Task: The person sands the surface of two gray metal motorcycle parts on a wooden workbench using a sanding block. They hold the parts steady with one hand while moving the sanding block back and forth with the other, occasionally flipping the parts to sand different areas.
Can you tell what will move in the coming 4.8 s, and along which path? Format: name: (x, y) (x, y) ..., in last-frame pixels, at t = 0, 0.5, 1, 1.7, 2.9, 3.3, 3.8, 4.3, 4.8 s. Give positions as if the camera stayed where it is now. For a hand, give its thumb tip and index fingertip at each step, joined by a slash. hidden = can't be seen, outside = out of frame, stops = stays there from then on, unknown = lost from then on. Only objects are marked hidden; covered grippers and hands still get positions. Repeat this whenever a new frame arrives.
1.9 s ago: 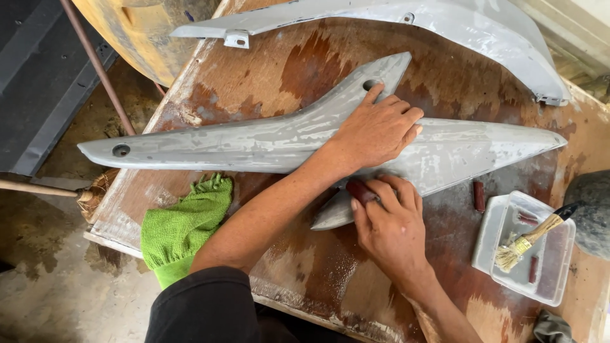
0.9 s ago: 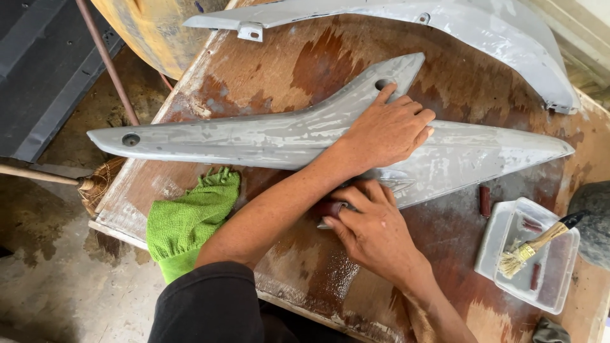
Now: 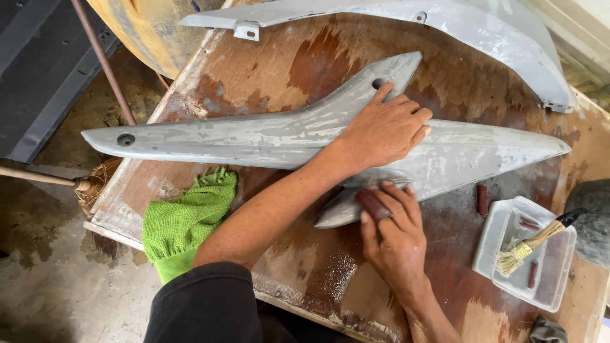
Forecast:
folded dark red sandpaper piece: (372, 204) (366, 211) (369, 214) (378, 204) (399, 190) (396, 188) (411, 187) (397, 186) (366, 183)
left hand: (426, 126)/(416, 126) (426, 126)/(416, 126) (420, 128)/(414, 125) (420, 128)/(414, 123) (419, 127)/(416, 120) (420, 128)/(415, 120) (419, 127)/(413, 122) (427, 115)/(422, 118) (428, 105)/(426, 113)
right hand: (365, 213)/(363, 201) (359, 216)/(359, 208) (359, 218)/(362, 206) (370, 206)/(373, 199) (393, 195)/(391, 182) (391, 196)/(388, 182) (404, 198)/(398, 177) (390, 192)/(387, 176) (363, 195)/(358, 176)

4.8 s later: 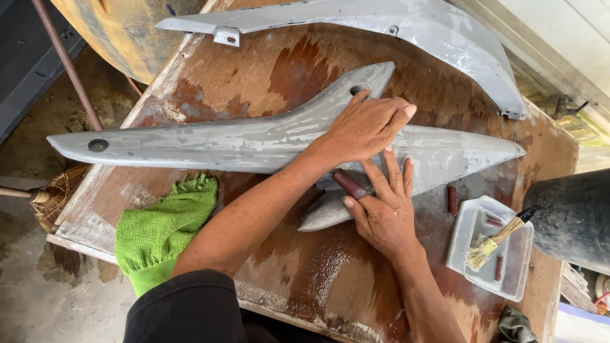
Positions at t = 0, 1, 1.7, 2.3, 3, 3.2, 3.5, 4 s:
folded dark red sandpaper piece: (349, 185) (385, 187) (378, 190) (393, 188) (384, 193) (360, 206) (367, 199) (334, 187)
left hand: (406, 112)/(403, 119) (406, 115)/(399, 122) (404, 116)/(397, 124) (404, 120)/(396, 126) (401, 121)/(394, 127) (407, 120)/(391, 133) (403, 120)/(395, 128) (404, 118)/(397, 123)
right hand: (346, 196)/(341, 178) (382, 197)/(375, 186) (374, 195)/(370, 187) (387, 193)/(383, 187) (377, 198)/(374, 189) (351, 212)/(348, 205) (357, 203)/(359, 203) (326, 197)/(338, 202)

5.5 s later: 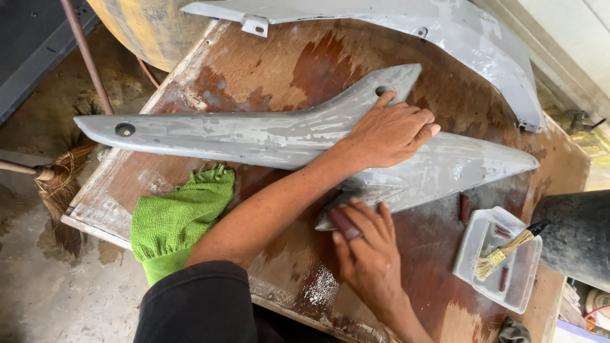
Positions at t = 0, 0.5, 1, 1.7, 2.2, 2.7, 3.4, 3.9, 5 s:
folded dark red sandpaper piece: (344, 223) (347, 232) (374, 226) (377, 224) (401, 218) (426, 210) (442, 203) (434, 212) (405, 223)
left hand: (434, 127)/(419, 134) (435, 128)/(421, 134) (435, 128)/(420, 136) (432, 138)/(427, 131) (435, 144)/(430, 136) (440, 150)/(434, 139) (439, 159)/(440, 145) (434, 162)/(435, 146) (432, 162)/(432, 147)
right hand: (336, 231)/(335, 215) (337, 243)/(338, 222) (367, 232)/(368, 220) (358, 238)/(371, 209) (383, 229)/(397, 203) (410, 225)/(422, 197) (425, 217)/(440, 191) (413, 223)/(431, 197) (395, 228)/(403, 212)

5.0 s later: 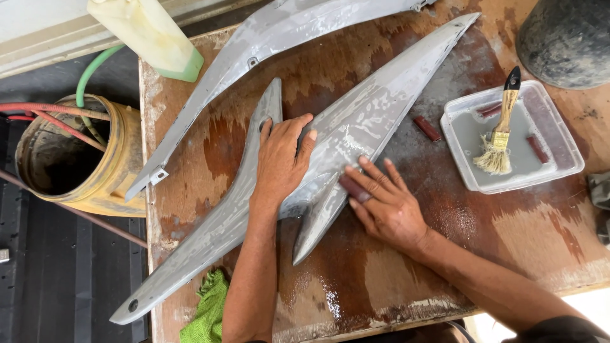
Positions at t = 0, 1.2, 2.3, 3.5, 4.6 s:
folded dark red sandpaper piece: (354, 188) (340, 151) (334, 155) (353, 158) (366, 155)
left hand: (313, 134)/(310, 119) (285, 120)/(303, 112) (314, 135)/(311, 114) (319, 140)/(313, 117) (321, 140)/(313, 119)
right hand: (351, 199)/(343, 182) (338, 173)/(334, 143) (334, 183)/(324, 150) (348, 185)/(342, 150) (363, 180)/(358, 149)

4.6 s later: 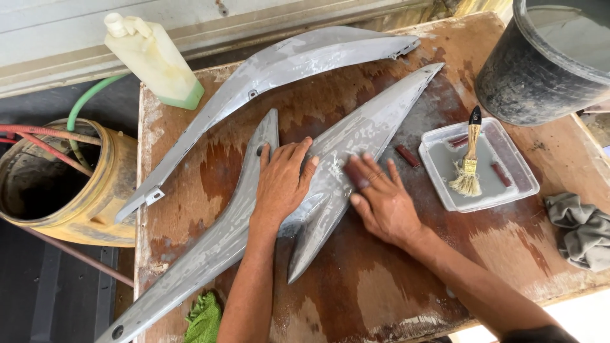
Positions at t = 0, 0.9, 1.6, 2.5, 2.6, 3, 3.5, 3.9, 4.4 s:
folded dark red sandpaper piece: (356, 174) (344, 191) (397, 149) (401, 145) (401, 145) (403, 143) (359, 165) (347, 183) (343, 196)
left hand: (315, 160)/(308, 141) (319, 165)/(306, 141) (314, 164)/(313, 144) (442, 176)/(431, 157) (443, 175)/(433, 156) (363, 166)/(360, 138) (318, 164)/(305, 140) (315, 165)/(301, 141) (312, 162)/(298, 139)
right hand: (353, 197)/(348, 169) (341, 215)/(333, 185) (390, 167)/(390, 144) (440, 175)/(446, 170) (446, 179)/(452, 177) (401, 165)/(396, 150) (356, 188)/(350, 160) (345, 205)/(337, 178) (340, 212)/(330, 191)

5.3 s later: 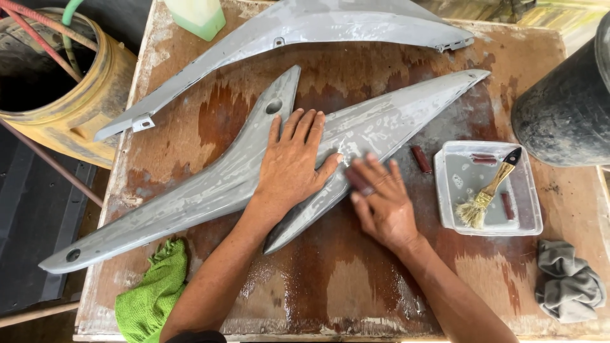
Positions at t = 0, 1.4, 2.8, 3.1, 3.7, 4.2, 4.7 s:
folded dark red sandpaper piece: (358, 180) (373, 155) (355, 176) (356, 176) (347, 187) (325, 214) (325, 209)
left hand: (335, 156)/(320, 115) (331, 146)/(319, 115) (332, 147)/(319, 116) (331, 147)/(319, 115) (327, 144)/(316, 114) stops
right hand: (352, 192)/(347, 172) (367, 170)/(365, 147) (351, 188)/(343, 165) (351, 190)/(346, 169) (340, 204)/(335, 184) (322, 225)/(314, 205) (322, 221)/(318, 203)

